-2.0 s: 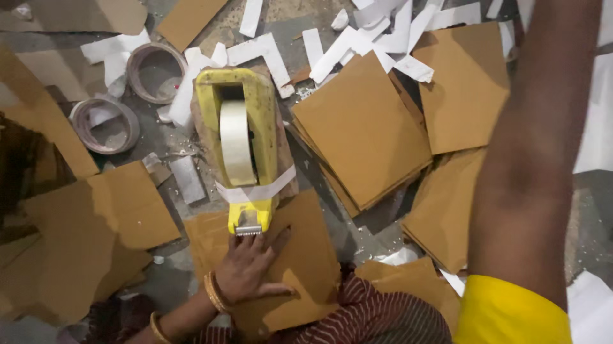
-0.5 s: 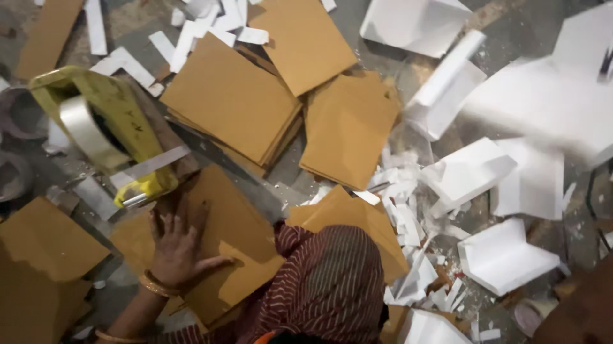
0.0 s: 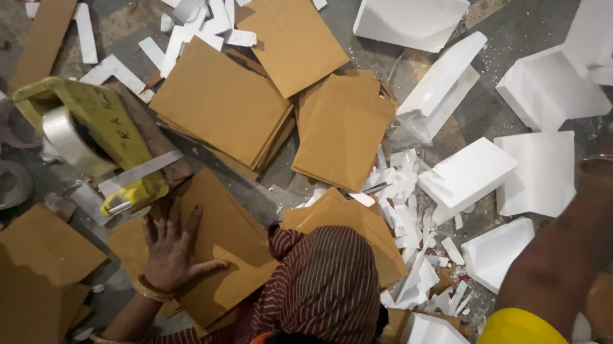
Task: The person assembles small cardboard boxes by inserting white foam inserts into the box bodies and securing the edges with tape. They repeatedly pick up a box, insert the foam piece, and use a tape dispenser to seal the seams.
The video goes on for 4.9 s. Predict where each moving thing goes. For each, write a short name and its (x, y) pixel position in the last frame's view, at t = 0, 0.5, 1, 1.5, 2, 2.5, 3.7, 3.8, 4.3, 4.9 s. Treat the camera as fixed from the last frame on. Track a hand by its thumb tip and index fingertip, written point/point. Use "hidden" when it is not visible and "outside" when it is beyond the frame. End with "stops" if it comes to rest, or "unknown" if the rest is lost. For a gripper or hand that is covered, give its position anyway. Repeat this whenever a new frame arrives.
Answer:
white L-shaped foam piece: hidden hidden outside (594, 236) (284, 223) (248, 228) (180, 280) (181, 279) (184, 269) (197, 242)
brown cardboard sheet: (216, 248) (216, 248) (216, 248) (216, 248) (203, 230) (175, 251) (216, 305) (218, 303) (214, 301) (221, 276)
left hand: (225, 267)/(196, 206) (226, 262)/(192, 208) (232, 252)/(188, 212) (205, 268)/(173, 238) (190, 256)/(179, 243) (193, 282)/(156, 245) (193, 265)/(180, 245) (195, 264)/(185, 245) (157, 270)/(107, 246) (168, 260)/(152, 241)

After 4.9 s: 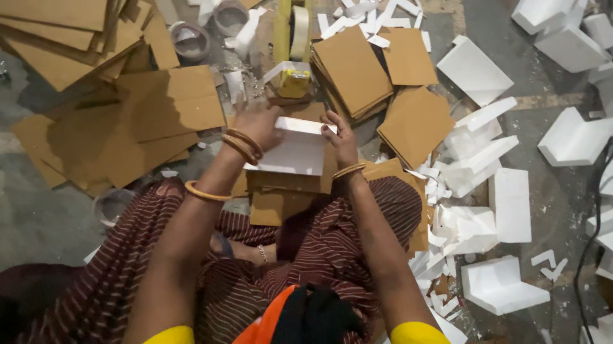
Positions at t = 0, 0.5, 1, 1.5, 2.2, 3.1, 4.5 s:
white L-shaped foam piece: (290, 143) (295, 144) (296, 138) (296, 138) (297, 128) (292, 124) (283, 121)
creased brown cardboard sheet: (351, 69) (351, 69) (353, 62) (351, 64) (284, 165) (294, 151) (285, 148)
left hand: (282, 132)/(278, 116) (295, 138)/(287, 121) (298, 136)/(292, 116) (296, 135)/(289, 115) (290, 131)/(288, 116) (284, 130)/(286, 117) (275, 121)/(276, 115)
right hand: (324, 128)/(329, 112) (343, 108)/(343, 100) (359, 87)/(388, 62) (365, 83)/(382, 61) (328, 170)/(318, 153) (318, 142)/(327, 106) (323, 144)/(338, 117)

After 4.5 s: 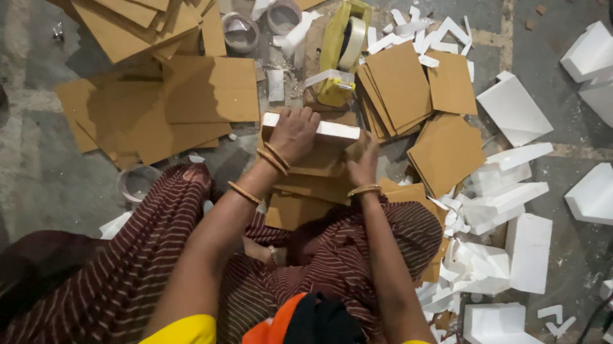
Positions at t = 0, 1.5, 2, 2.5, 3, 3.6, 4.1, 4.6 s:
white L-shaped foam piece: (316, 128) (306, 118) (309, 119) (306, 117) (311, 134) (328, 138) (336, 135) (352, 134)
creased brown cardboard sheet: (314, 156) (303, 148) (304, 151) (304, 148) (304, 164) (317, 166) (328, 162) (333, 162)
left hand: (311, 128)/(313, 122) (298, 121)/(304, 109) (299, 124)/(307, 100) (299, 128)/(307, 96) (303, 141)/(309, 129) (296, 133)/(308, 121) (295, 134)/(304, 118) (316, 126)/(322, 114)
right hand: (349, 158)/(369, 135) (335, 138)/(333, 136) (337, 142)/(345, 144) (337, 100)/(330, 105) (339, 134)/(331, 130) (353, 160)/(358, 142) (360, 85)/(358, 84) (323, 144)/(322, 139)

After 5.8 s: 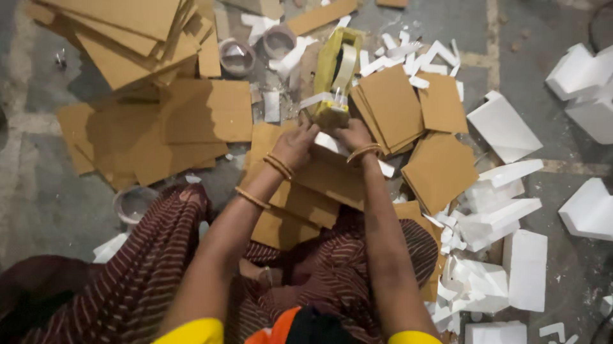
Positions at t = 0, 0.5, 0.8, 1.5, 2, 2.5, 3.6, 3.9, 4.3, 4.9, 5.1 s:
white L-shaped foam piece: (345, 150) (340, 158) (338, 159) (362, 118) (310, 130) (305, 126) (307, 130) (308, 137) (311, 158) (333, 155) (332, 148)
creased brown cardboard sheet: (330, 179) (331, 185) (333, 186) (359, 156) (306, 182) (305, 181) (306, 183) (307, 186) (305, 198) (320, 180) (321, 173)
left hand: (307, 148)/(314, 134) (306, 153)/(311, 144) (300, 155)/(309, 144) (329, 155)/(328, 126) (305, 138)/(313, 126) (309, 135)/(313, 125) (308, 142)/(316, 128) (311, 143)/(316, 132) (315, 161)/(320, 150) (291, 145)/(303, 135) (288, 147)/(296, 132)
right hand: (328, 130)/(332, 133) (329, 147)/(333, 142) (347, 146)/(360, 135) (360, 171)/(363, 159) (359, 127)/(359, 121) (349, 131)/(346, 133) (342, 118)/(339, 123) (338, 134)/(335, 133) (345, 150)/(348, 137) (368, 176)/(366, 154) (383, 148)/(380, 131)

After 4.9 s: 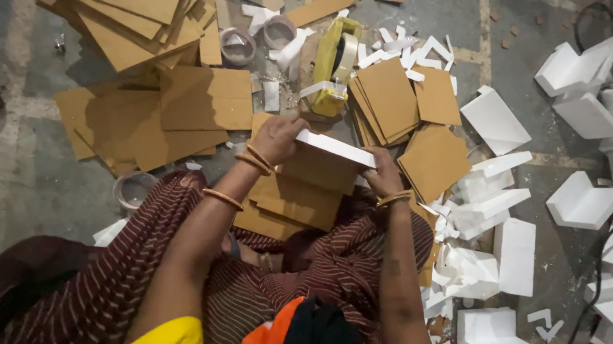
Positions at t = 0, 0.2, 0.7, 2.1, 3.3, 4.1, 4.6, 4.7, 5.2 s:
white L-shaped foam piece: (333, 149) (333, 141) (329, 141) (347, 142) (344, 151) (352, 150) (397, 126) (390, 121) (340, 101)
creased brown cardboard sheet: (321, 174) (322, 166) (322, 168) (331, 169) (331, 178) (349, 174) (420, 147) (412, 145) (363, 120)
left hand: (292, 138)/(304, 128) (289, 140)/(297, 126) (300, 134)/(307, 123) (308, 144)/(314, 128) (322, 160)/(326, 137) (312, 161)/(304, 142) (291, 173)/(295, 150) (291, 171)/(295, 151) (291, 178)/(295, 146)
right hand: (367, 171)/(366, 149) (383, 144)/(380, 126) (344, 116)/(341, 116) (333, 114)/(331, 122) (332, 139)/(333, 139) (381, 176)/(386, 157) (410, 172)/(406, 167) (401, 167)/(395, 173) (360, 158)/(366, 152)

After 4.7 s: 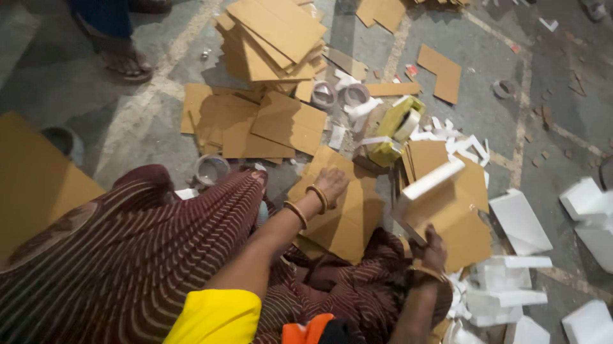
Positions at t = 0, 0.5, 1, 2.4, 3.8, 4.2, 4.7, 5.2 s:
white L-shaped foam piece: (431, 183) (398, 151) hidden hidden hidden hidden hidden hidden
creased brown cardboard sheet: (446, 210) (413, 171) hidden hidden hidden hidden hidden hidden
white L-shaped foam piece: (504, 306) (504, 306) (504, 306) (517, 306) (346, 210) (339, 212) (350, 191) (347, 201)
brown cardboard sheet: (337, 210) (337, 210) (337, 210) (343, 222) (362, 176) (359, 185) (339, 217) (337, 225)
left hand: (332, 201)/(341, 185) (331, 207)/(343, 180) (330, 199)/(338, 185) (338, 203)/(343, 183) (342, 170)/(357, 155) (356, 188)/(351, 179) (351, 175)/(355, 169) (362, 192)/(375, 174)
right hand: (432, 227)/(425, 232) (403, 202)/(408, 199) (301, 206)/(304, 179) (512, 305)/(533, 318) (351, 228)/(365, 211) (349, 231)/(355, 204) (377, 209)/(397, 196) (378, 207)/(403, 180)

